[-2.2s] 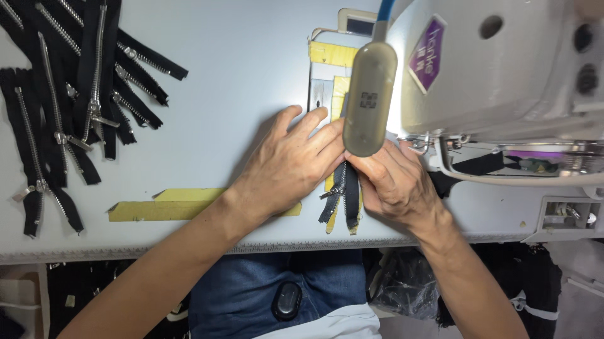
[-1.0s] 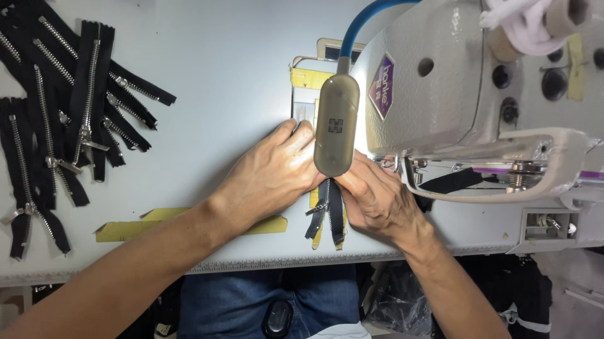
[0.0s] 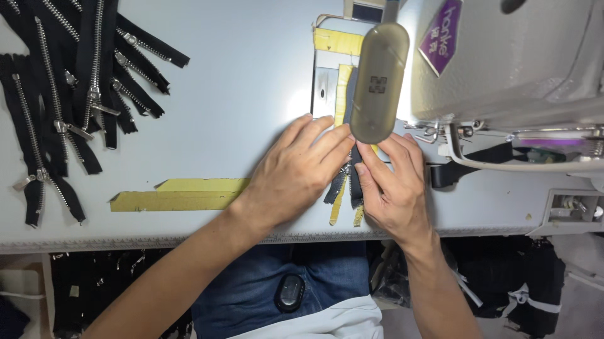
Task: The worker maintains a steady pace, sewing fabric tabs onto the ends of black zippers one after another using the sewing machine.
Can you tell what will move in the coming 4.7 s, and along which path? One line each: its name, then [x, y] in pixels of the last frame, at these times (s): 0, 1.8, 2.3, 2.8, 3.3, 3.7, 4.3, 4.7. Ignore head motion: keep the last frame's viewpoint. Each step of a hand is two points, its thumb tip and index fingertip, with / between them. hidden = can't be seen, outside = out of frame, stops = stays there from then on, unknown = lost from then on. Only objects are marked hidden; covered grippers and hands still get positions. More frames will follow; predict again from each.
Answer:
black metal-toothed zipper with fabric strip: [352, 137] [355, 163] [354, 149] [355, 147] [362, 143] [372, 146] [376, 145] [362, 154]
right hand: [363, 162]/[359, 141] [348, 194]/[360, 175] [349, 200]/[361, 179] [352, 202]/[357, 180] [360, 200]/[370, 178] [368, 190]/[381, 176] [408, 162]/[409, 169] [381, 142]/[373, 154]

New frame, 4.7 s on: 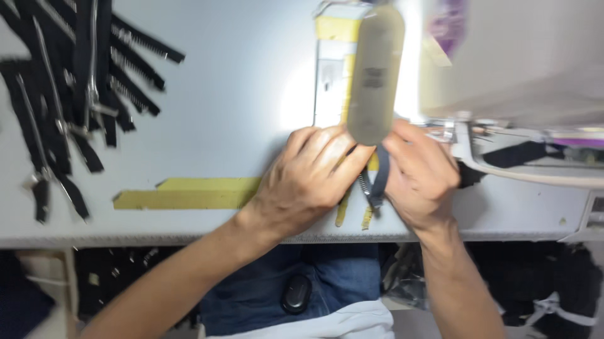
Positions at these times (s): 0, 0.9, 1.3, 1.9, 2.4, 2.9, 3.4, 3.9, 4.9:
black metal-toothed zipper with fabric strip: [372, 146] [363, 124] [365, 128] [364, 111] [362, 103] [356, 98] [356, 103] [358, 97] [356, 92]
left hand: [358, 153]/[370, 142] [354, 140]/[354, 120] [359, 152]/[352, 119] [360, 137]/[360, 101] [351, 131]/[356, 92] [342, 152]/[351, 135] [341, 160]/[352, 143] [342, 136]/[353, 127] [341, 136]/[353, 121]
right hand: [393, 133]/[384, 146] [385, 148]/[362, 134] [388, 149]/[367, 140] [391, 146]/[387, 156] [388, 140]/[376, 131] [399, 140]/[395, 135] [374, 167]/[365, 147] [366, 157]/[369, 152] [361, 158]/[367, 135]

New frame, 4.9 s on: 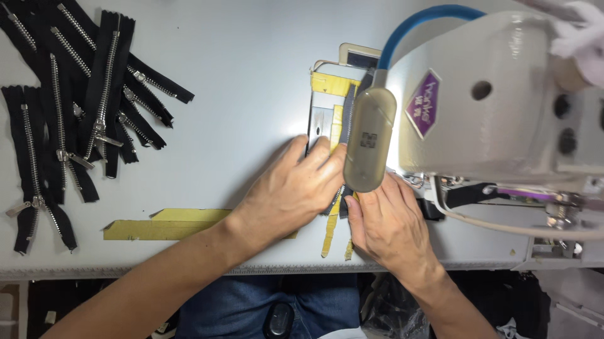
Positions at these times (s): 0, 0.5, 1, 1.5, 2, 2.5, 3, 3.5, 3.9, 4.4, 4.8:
black metal-toothed zipper with fabric strip: [345, 139] [352, 126] [350, 129] [351, 128] [351, 134] [352, 133] [350, 132] [343, 135] [356, 146] [341, 133] [343, 128]
left hand: [332, 176]/[343, 163] [331, 160]/[349, 142] [326, 171]/[329, 178] [329, 154]/[338, 154] [345, 147]/[333, 141] [349, 130]/[341, 133] [346, 67]/[358, 66] [332, 176]/[344, 160] [340, 192]/[350, 178] [328, 209]/[346, 185] [333, 205]/[350, 187]
right hand: [348, 196]/[355, 177] [356, 184]/[357, 155] [355, 196]/[355, 177] [348, 201]/[350, 180] [346, 206]/[359, 184] [324, 205]/[330, 185] [325, 208]/[332, 186] [355, 209]/[354, 195] [355, 214]/[356, 196] [352, 217]/[347, 202] [368, 215]/[373, 198]

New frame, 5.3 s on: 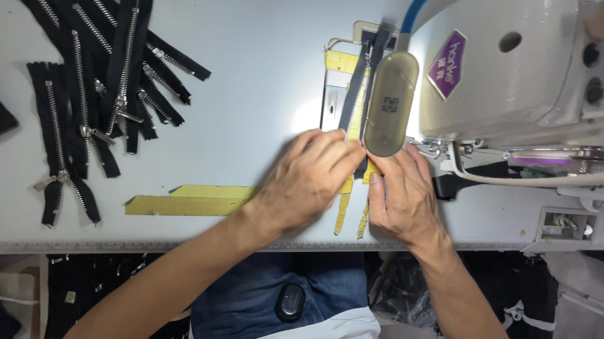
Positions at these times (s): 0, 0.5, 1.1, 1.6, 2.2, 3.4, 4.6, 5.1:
black metal-toothed zipper with fabric strip: [358, 102] [354, 100] [357, 85] [352, 86] [354, 83] [360, 68] stops
left hand: [349, 172]/[365, 151] [343, 155]/[354, 152] [351, 145]/[361, 134] [349, 188]/[364, 169] [346, 167]/[366, 153] [354, 150]/[358, 139] [344, 147]/[359, 132] [348, 145]/[358, 130]
right hand: [378, 173]/[371, 148] [380, 170]/[380, 147] [379, 158]/[383, 140] [388, 181]/[381, 157] [378, 188]/[365, 166] [366, 169]/[365, 161] [362, 181]/[363, 165] [371, 167]/[371, 157]

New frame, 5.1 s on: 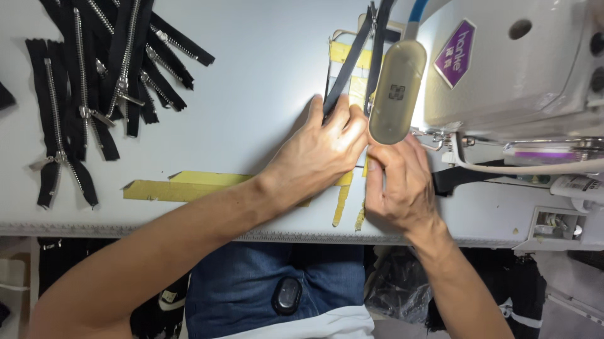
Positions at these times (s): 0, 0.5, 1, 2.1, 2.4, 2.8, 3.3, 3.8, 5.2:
black metal-toothed zipper with fabric strip: [359, 66] [360, 54] [355, 56] [361, 57] [361, 50] [361, 51] [361, 52] [359, 50] [289, 58]
left hand: [347, 138]/[357, 124] [345, 135]/[361, 117] [346, 139]/[360, 121] [349, 133]/[363, 115] [350, 125]/[364, 108] [353, 122]/[359, 102] [352, 135]/[360, 116] [343, 131]/[361, 104] [233, 87]/[245, 75]
right hand: [369, 161]/[369, 151] [373, 154]/[371, 140] [372, 150]/[367, 135] [376, 154]/[371, 134] [380, 157]/[385, 124] [379, 158]/[370, 139] [376, 157]/[365, 143] [379, 162]/[370, 143] [369, 162]/[368, 147]

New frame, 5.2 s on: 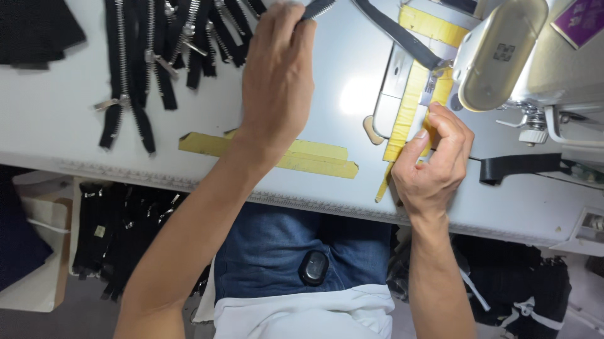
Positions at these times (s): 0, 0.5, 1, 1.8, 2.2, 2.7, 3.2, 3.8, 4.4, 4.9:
black metal-toothed zipper with fabric strip: [363, 8] [345, 56] [323, 114] [382, 174] [372, 187] [397, 199] [430, 251] [400, 205] [404, 162] [392, 139]
right hand: [430, 132]/[432, 116] [481, 323]/[490, 326] [411, 335]/outside [392, 210]/[399, 209] [371, 221]/[381, 210] unknown

